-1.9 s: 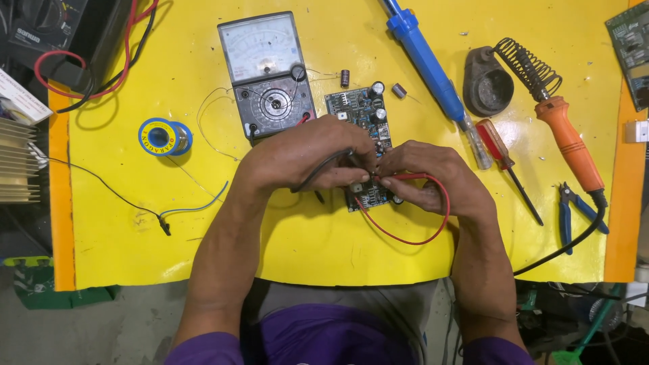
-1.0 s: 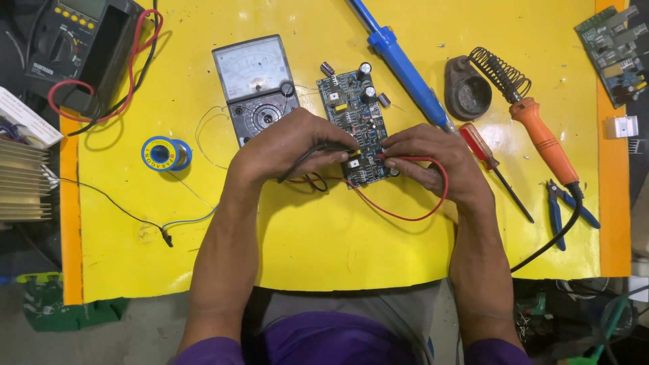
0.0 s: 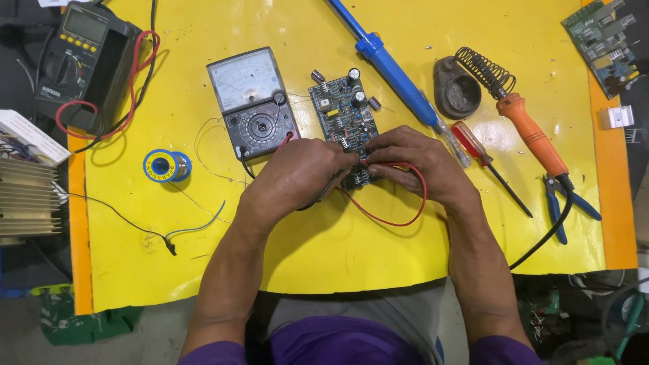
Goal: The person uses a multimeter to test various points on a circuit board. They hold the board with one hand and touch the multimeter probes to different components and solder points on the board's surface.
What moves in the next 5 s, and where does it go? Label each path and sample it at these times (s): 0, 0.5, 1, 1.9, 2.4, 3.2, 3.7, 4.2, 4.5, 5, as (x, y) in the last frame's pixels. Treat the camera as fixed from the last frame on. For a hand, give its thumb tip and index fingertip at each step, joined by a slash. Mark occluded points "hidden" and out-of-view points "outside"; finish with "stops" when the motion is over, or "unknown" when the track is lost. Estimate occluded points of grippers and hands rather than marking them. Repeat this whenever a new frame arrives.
red multimeter probe: (387, 164) (387, 165) (387, 162) (376, 156) (390, 145) (367, 170) (349, 186) (353, 186) (355, 178) (362, 173)
black multimeter probe: (341, 173) (340, 171) (340, 171) (327, 149) (305, 138) (321, 154) (328, 160) (336, 173) (330, 160) (329, 156)
small dark capacitor: (317, 77) (317, 77) (317, 77) (314, 64) (307, 50) stops
left hand: (344, 171)/(351, 171) (343, 168)/(351, 171) (344, 169)/(350, 173) (338, 152)/(348, 150) (327, 150)/(335, 136) (330, 157)/(339, 154) (335, 157)/(333, 160) (331, 159)/(331, 166) (332, 156)/(332, 163) (333, 158)/(335, 162)
right hand: (370, 168)/(367, 161) (369, 168)/(366, 162) (368, 167)/(364, 160) (357, 159)/(354, 152) (372, 151)/(373, 142) (350, 169)/(354, 162) (347, 173)/(346, 165) (343, 173)/(348, 165) (345, 168)/(350, 163) (352, 159)/(353, 154)

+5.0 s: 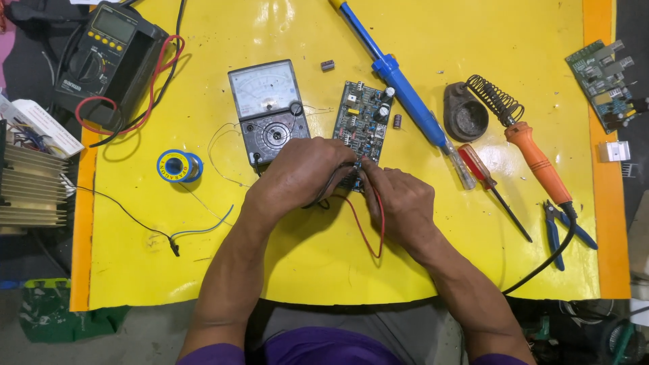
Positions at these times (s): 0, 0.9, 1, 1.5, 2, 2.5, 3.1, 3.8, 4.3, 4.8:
red multimeter probe: (373, 187) (397, 160) (411, 153) (403, 155) (408, 157) (397, 162) (396, 164) (398, 160) (405, 165) (406, 142)
black multimeter probe: (342, 168) (319, 136) (325, 140) (345, 148) (346, 151) (344, 154) (346, 156) (344, 154) (336, 160) (311, 164)
left hand: (346, 170)/(347, 175) (343, 141)/(349, 132) (348, 143)/(353, 137) (358, 149)/(361, 142) (361, 155)/(365, 148) (356, 158)/(362, 152) (359, 162)/(364, 156) (358, 157)/(364, 154) (358, 174)/(362, 166) (335, 179)/(341, 172)
right hand: (364, 173)/(365, 168) (380, 161)/(373, 147) (398, 150)/(387, 131) (385, 154)/(387, 145) (388, 156)/(387, 148) (380, 160)/(376, 154) (377, 161)/(374, 156) (380, 161)/(377, 155) (385, 168)/(384, 161) (391, 139)/(383, 122)

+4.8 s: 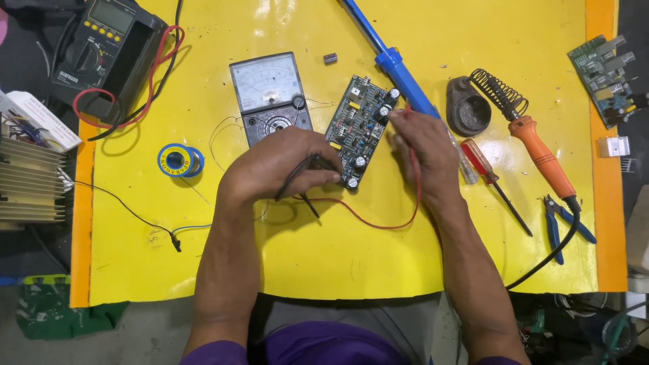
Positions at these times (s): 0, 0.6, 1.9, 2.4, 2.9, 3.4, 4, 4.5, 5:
green circuit board: (358, 132) (364, 135) (370, 134) (369, 132) (366, 133) (374, 138) stops
red multimeter probe: (410, 137) (399, 141) (378, 179) (377, 176) (376, 179) (389, 178) (372, 189) (370, 188) (376, 190)
black multimeter probe: (314, 159) (318, 162) (327, 155) (330, 155) (311, 140) (326, 147) stops
left hand: (338, 174)/(345, 167) (334, 173)/(345, 169) (336, 164)/(343, 162) (335, 162)/(340, 163) (333, 148)/(337, 143) (339, 157)/(343, 156) (341, 161)/(347, 160) stops
right hand: (395, 134)/(387, 117) (381, 134)/(396, 114) (359, 172)/(357, 166) (359, 172)/(358, 164) (354, 175)/(353, 165) (367, 178)/(368, 170) (354, 183)/(358, 175) (354, 181)/(359, 177) (363, 179)/(360, 176)

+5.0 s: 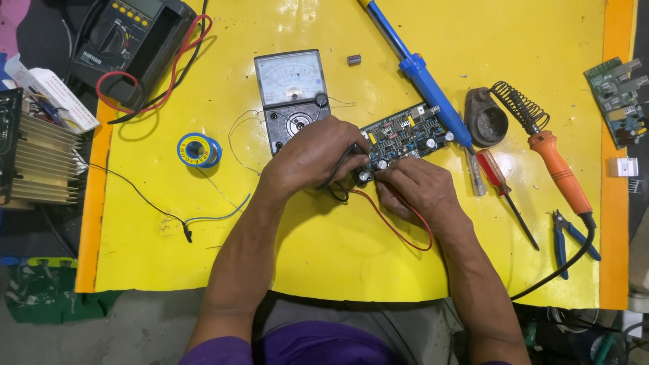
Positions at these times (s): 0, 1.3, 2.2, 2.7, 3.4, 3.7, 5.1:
red multimeter probe: (394, 193) (389, 192) (389, 192) (390, 192) (420, 171) (411, 159) (411, 153)
right hand: (382, 181)/(379, 178) (374, 181)/(375, 178) (374, 181)/(375, 179) (374, 182)/(375, 178) (403, 169)/(408, 154) (395, 157)/(397, 149) (389, 152)/(391, 154)

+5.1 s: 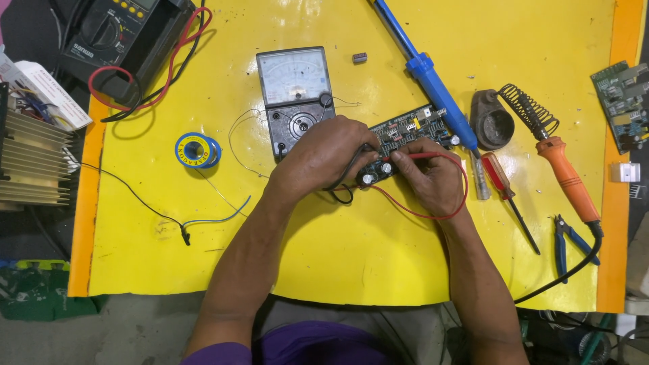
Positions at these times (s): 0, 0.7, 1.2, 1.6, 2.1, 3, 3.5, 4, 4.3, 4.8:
red multimeter probe: (417, 156) (416, 152) (417, 152) (418, 152) (419, 154) (442, 154) (445, 155) (441, 174) (434, 171) (431, 170)
black multimeter probe: (362, 149) (357, 147) (358, 148) (357, 148) (357, 148) (374, 149) (383, 158) stops
left hand: (374, 156)/(376, 156) (375, 157)/(377, 153) (376, 159)/(377, 154) (376, 159)/(378, 154) (375, 159)/(378, 154) (397, 156)/(396, 151) (409, 162)/(407, 157) (398, 162)/(397, 161) stops
right hand: (394, 155)/(396, 156) (397, 150)/(399, 155) (397, 151)/(398, 156) (396, 152)/(398, 155) (397, 152)/(398, 157) (422, 146)/(423, 140) (425, 149)/(425, 145) (417, 172)/(422, 166) (409, 170)/(412, 164) (410, 172)/(411, 163)

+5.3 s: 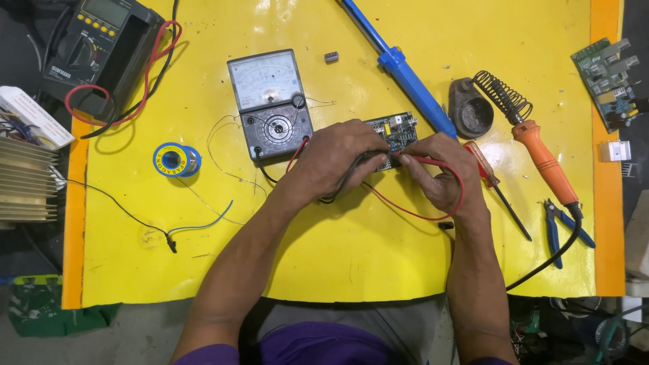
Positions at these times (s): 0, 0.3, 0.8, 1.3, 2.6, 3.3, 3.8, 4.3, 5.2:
red multimeter probe: (421, 159) (419, 166) (407, 176) (407, 175) (426, 153) (437, 146) (441, 143) (436, 138) (437, 138)
black multimeter probe: (366, 156) (367, 157) (367, 158) (367, 158) (366, 152) (381, 146) (376, 146) (383, 153) (382, 153)
left hand: (386, 156)/(386, 154) (382, 155)/(383, 152) (382, 155)/(382, 155) (382, 155)/(383, 153) (386, 151)/(384, 150) (406, 151)/(416, 135) (391, 148)/(397, 138) (391, 149)/(399, 142) (392, 150)/(397, 144)
right hand: (400, 160)/(400, 152) (398, 165)/(399, 159) (394, 170)/(393, 163) (394, 171)/(390, 163) (407, 154)/(405, 140) (417, 146)/(413, 135) (422, 144)/(426, 136) stops

